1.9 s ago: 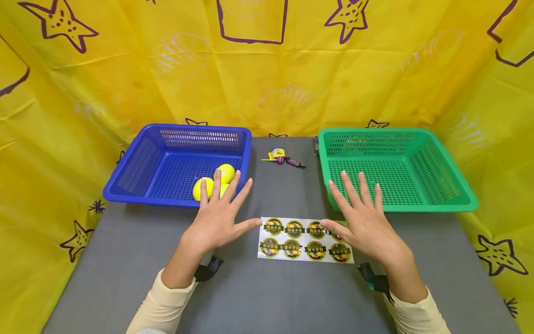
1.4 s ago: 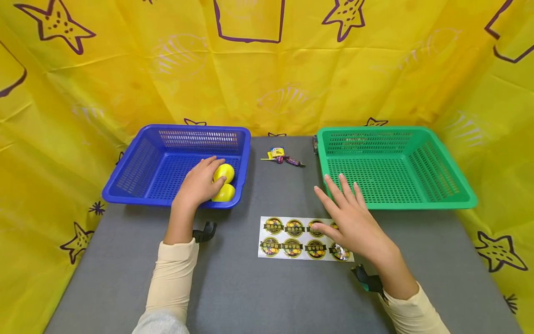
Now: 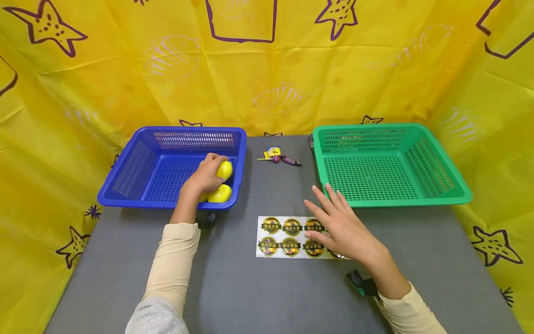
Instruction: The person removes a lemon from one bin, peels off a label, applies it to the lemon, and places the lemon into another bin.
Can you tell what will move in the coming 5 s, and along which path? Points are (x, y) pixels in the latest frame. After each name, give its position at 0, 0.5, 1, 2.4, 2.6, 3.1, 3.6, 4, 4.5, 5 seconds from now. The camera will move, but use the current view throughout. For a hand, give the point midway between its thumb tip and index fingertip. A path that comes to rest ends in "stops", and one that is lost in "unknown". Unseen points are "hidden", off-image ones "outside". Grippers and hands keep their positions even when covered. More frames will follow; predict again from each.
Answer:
yellow lemon: (224, 170) (218, 163) (234, 163) (272, 193) (269, 193) (260, 195) (276, 192) stops
left hand: (221, 168) (215, 159) (230, 158) (272, 189) (266, 190) (260, 195) (276, 192) (269, 198) (266, 226) (264, 223)

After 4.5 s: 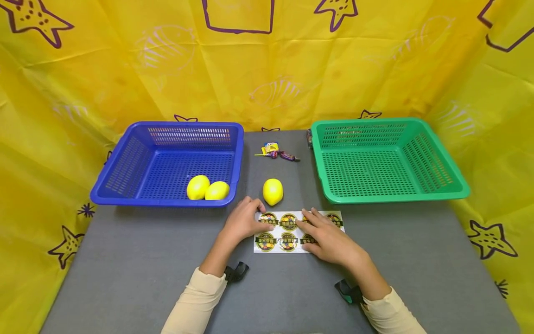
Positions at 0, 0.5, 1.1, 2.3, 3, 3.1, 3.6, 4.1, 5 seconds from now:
round black and gold sticker: (269, 221) (270, 223) (275, 189) (274, 186) (275, 188) stops
left hand: (265, 223) (263, 221) (265, 185) (263, 181) (266, 183) (266, 184) (268, 186) (267, 186) (265, 190)
right hand: (298, 236) (298, 236) (290, 217) (269, 190) (270, 190) (271, 191) (271, 182) (274, 183) (273, 190)

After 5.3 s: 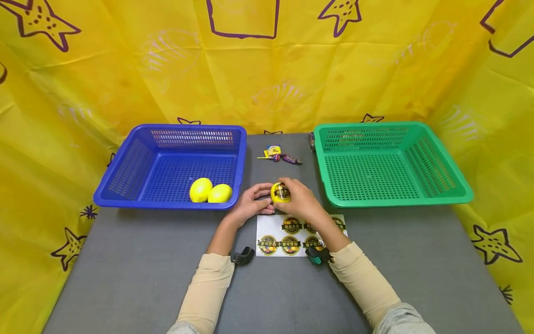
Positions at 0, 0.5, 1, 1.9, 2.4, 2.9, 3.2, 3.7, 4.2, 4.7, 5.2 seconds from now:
yellow lemon: (280, 193) (308, 151) (334, 148) (332, 156) stops
yellow lemon: (219, 194) (219, 194) (219, 194) (219, 194) (219, 194) (219, 194) (219, 194) (221, 193) (223, 191) (223, 186) (221, 177)
round black and gold sticker: (283, 191) (311, 148) (334, 143) (329, 150) stops
left hand: (269, 193) (270, 195) (269, 195) (269, 195) (269, 195) (269, 195) (274, 198) (253, 183) (221, 191) (224, 187) (222, 174)
right hand: (274, 193) (301, 150) (329, 146) (325, 153) (327, 151) (334, 158) (326, 177) (323, 186) stops

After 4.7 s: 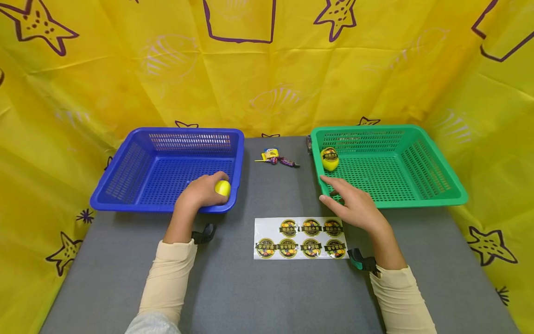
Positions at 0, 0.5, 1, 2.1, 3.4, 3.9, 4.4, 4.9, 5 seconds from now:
yellow lemon: (221, 189) (219, 181) (237, 167) (276, 188) stops
round black and gold sticker: (288, 228) (288, 228) (288, 228) (288, 228) (288, 228) (289, 228) (289, 228) (287, 218) (288, 212)
left hand: (222, 190) (220, 178) (235, 166) (276, 186) (289, 230) (289, 230) (288, 232) (287, 216) (283, 207)
right hand: (320, 188) (319, 189) (319, 188) (319, 187) (315, 193) (301, 236) stops

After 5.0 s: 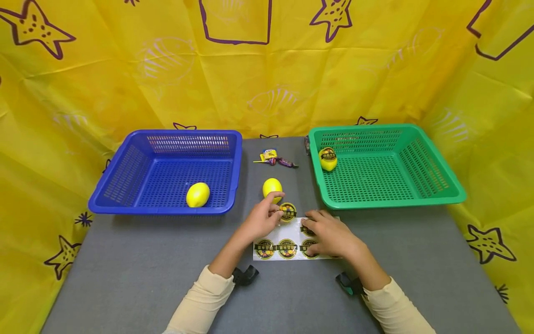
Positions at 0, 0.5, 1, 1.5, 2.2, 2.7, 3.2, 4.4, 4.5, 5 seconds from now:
round black and gold sticker: (287, 212) (273, 187) (273, 186) (271, 187) (270, 188) (271, 188) (272, 188) stops
left hand: (282, 207) (269, 187) (266, 183) (266, 183) (265, 184) (264, 184) (263, 183) (263, 185) (263, 186) (266, 188)
right hand: (302, 239) (292, 226) (279, 184) (271, 179) (270, 181) (271, 181) (271, 181) (273, 180) stops

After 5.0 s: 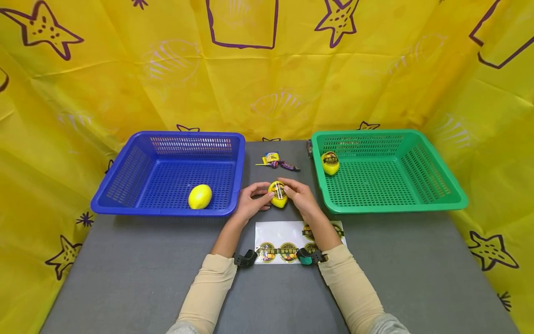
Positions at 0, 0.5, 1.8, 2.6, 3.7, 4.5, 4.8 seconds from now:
yellow lemon: (278, 195) (279, 196) (305, 165) (350, 158) (345, 161) stops
round black and gold sticker: (278, 191) (279, 192) (310, 162) (351, 149) (345, 156) stops
left hand: (268, 190) (267, 192) (268, 197) (266, 197) (266, 197) (266, 199) (274, 203)
right hand: (279, 183) (283, 184) (300, 160) (345, 153) (343, 158) (318, 191) (313, 195)

